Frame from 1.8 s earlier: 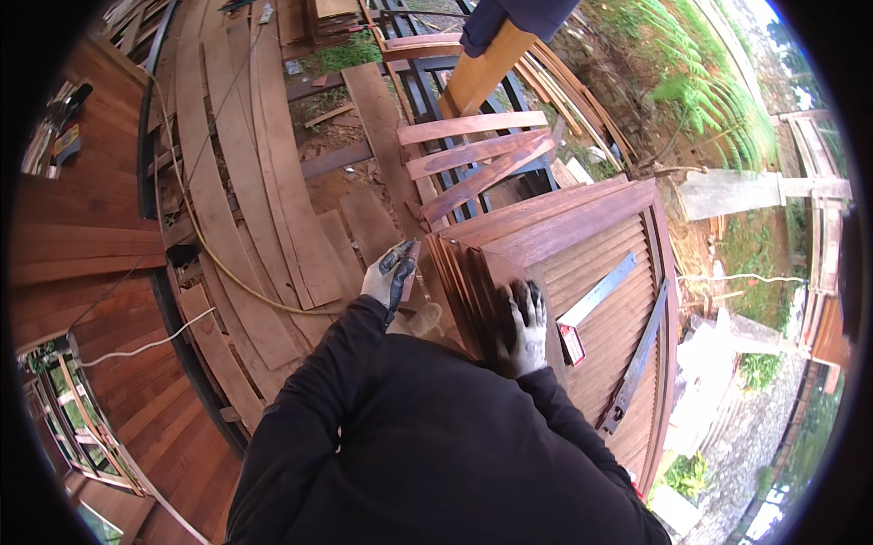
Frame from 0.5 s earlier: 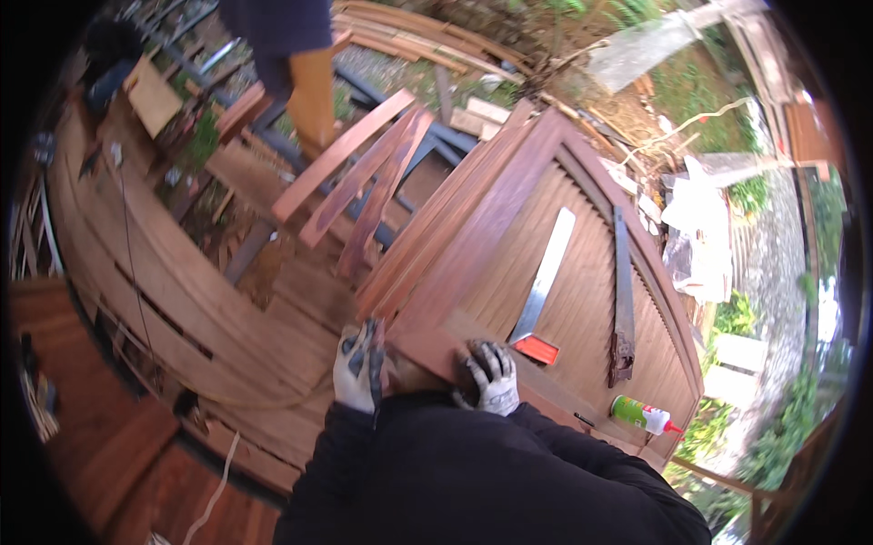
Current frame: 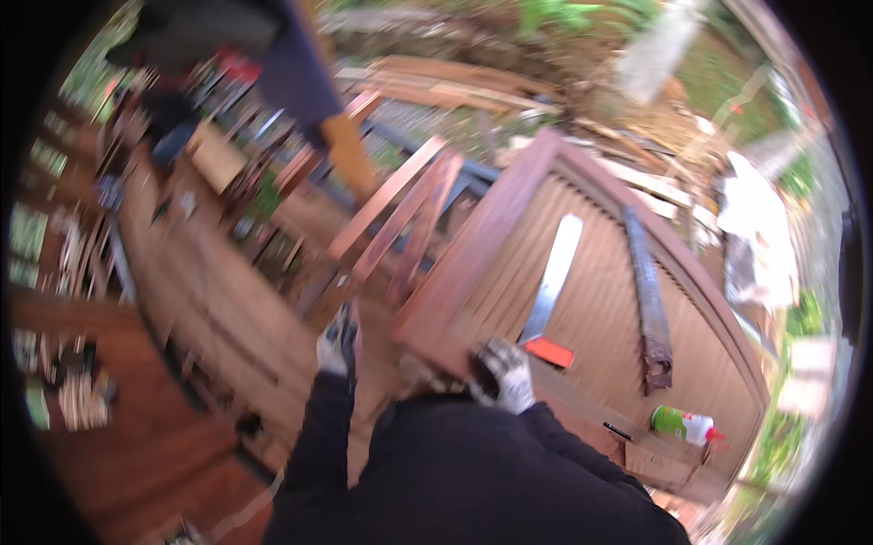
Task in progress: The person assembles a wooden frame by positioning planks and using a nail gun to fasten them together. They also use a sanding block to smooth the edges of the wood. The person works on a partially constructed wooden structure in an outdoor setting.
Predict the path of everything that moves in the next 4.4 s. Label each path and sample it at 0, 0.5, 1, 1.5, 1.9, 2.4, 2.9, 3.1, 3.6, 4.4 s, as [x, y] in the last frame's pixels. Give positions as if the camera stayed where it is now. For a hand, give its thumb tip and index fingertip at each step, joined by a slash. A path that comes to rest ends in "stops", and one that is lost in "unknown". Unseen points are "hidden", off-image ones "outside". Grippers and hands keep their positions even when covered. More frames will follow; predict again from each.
reddish-brown sanding block: [353, 324] [347, 306] [341, 290] [506, 155] [553, 157] [548, 157] [546, 141] [547, 143] [549, 147] [551, 152]
left hand: [355, 322]/[349, 305] [339, 407]/[341, 396] [340, 291]/[336, 279] [510, 152]/[510, 147] [557, 148]/[555, 147] [551, 152]/[552, 152] [537, 139]/[538, 135] [562, 164]/[558, 153] [574, 159]/[573, 151] [551, 147]/[549, 146]
right hand: [475, 379]/[482, 349] [475, 362]/[482, 339] [493, 317]/[496, 299] [491, 242]/[526, 212] [488, 251]/[523, 215] [485, 245]/[522, 214] [483, 241]/[518, 209] [498, 244]/[530, 224] [510, 226]/[544, 208] [486, 240]/[523, 212]

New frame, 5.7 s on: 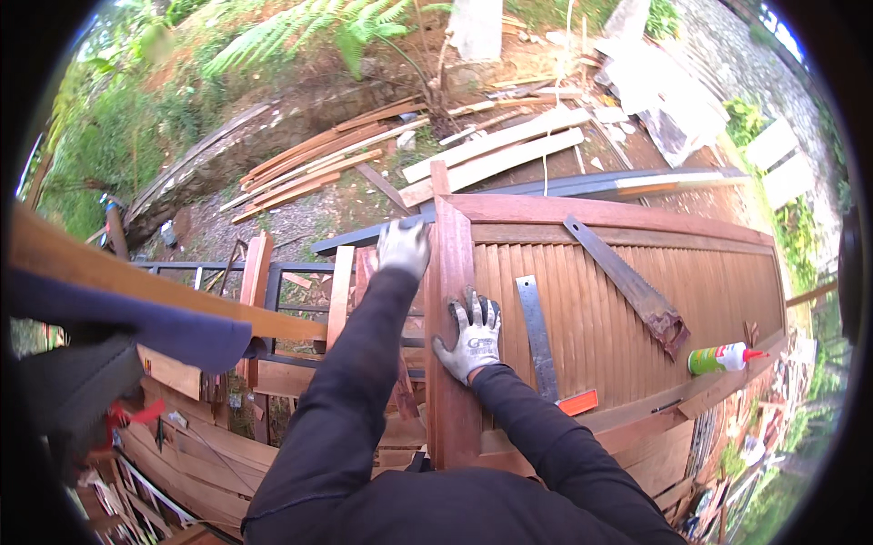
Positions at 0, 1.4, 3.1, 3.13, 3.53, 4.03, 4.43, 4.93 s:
reddish-brown sanding block: [413, 223] [573, 446] [605, 412] [606, 412] [607, 407] [598, 381] [573, 384] [602, 389]
left hand: [423, 237]/[420, 224] [528, 463]/[506, 446] [430, 459]/[433, 447] [430, 457]/[434, 446] [430, 470]/[430, 465] [483, 418]/[452, 405] stops
right hand: [437, 341]/[454, 298] [584, 440]/[575, 437] [614, 406]/[609, 400] [613, 405]/[608, 399] [614, 402]/[609, 396] [605, 381]/[600, 373] [581, 382]/[574, 372] [612, 385]/[609, 376]

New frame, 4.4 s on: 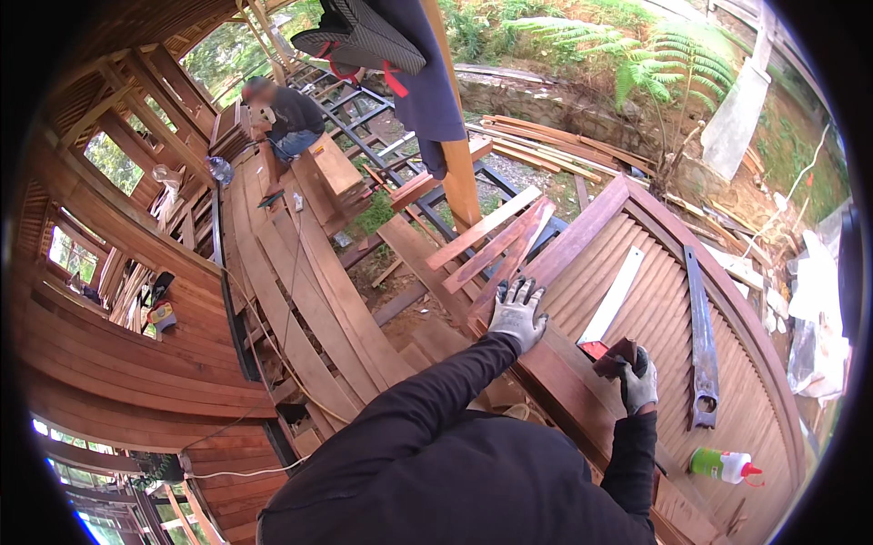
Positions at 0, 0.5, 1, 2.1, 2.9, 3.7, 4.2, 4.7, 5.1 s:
reddish-brown sanding block: [615, 358] [629, 387] [624, 392] [560, 360] [476, 344] [478, 325] [477, 324] [472, 323] [473, 318]
left hand: [543, 316]/[539, 286] [540, 320]/[538, 288] [481, 326]/[477, 307] [560, 369]/[572, 352] [458, 333]/[469, 331] [469, 311]/[477, 308] [472, 315]/[478, 310] [478, 334]/[469, 312] [479, 333]/[462, 307]
right hand: [621, 360]/[623, 350] [639, 387]/[641, 383] [631, 392]/[635, 385] [556, 381]/[565, 360] [568, 365]/[579, 349] [577, 372]/[585, 357] stops

